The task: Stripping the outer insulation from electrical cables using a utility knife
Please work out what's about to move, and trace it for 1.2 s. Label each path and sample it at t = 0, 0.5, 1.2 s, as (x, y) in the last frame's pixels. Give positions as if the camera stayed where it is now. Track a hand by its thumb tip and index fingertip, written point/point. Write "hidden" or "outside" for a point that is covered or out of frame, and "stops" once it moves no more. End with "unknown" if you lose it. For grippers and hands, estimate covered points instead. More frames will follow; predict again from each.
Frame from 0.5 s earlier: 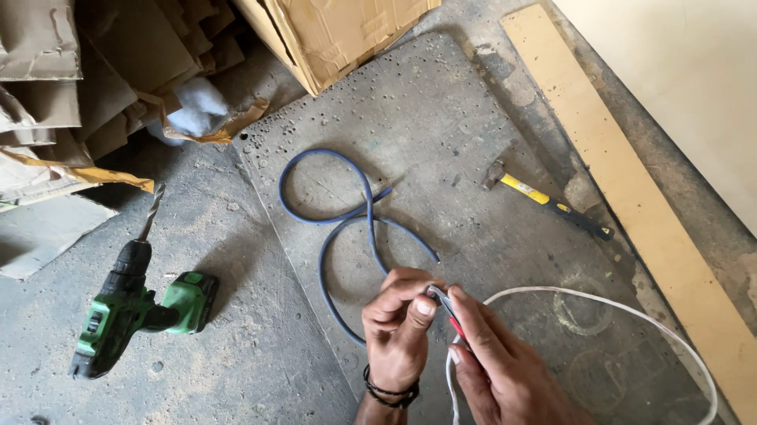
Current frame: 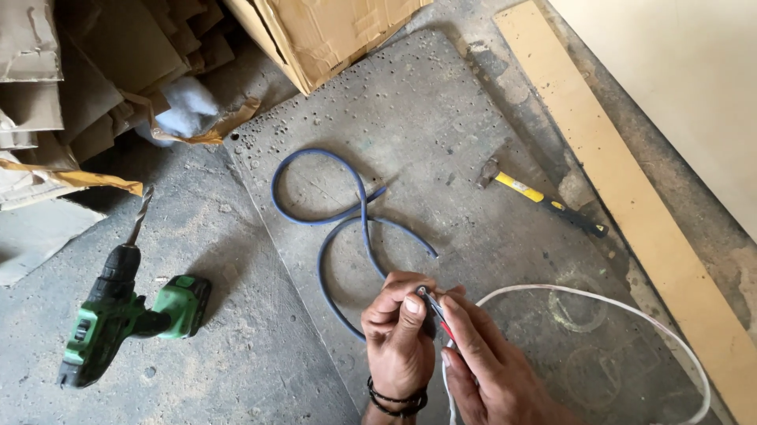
red utility knife: (445, 325) (442, 323) (477, 311)
black electrical cable: (428, 309) (428, 312) (413, 292)
left hand: (419, 299)/(432, 292) (413, 294)/(430, 283) (390, 275)/(410, 269)
right hand: (448, 357)/(447, 302) (443, 355)/(439, 301) (451, 350)/(476, 271)

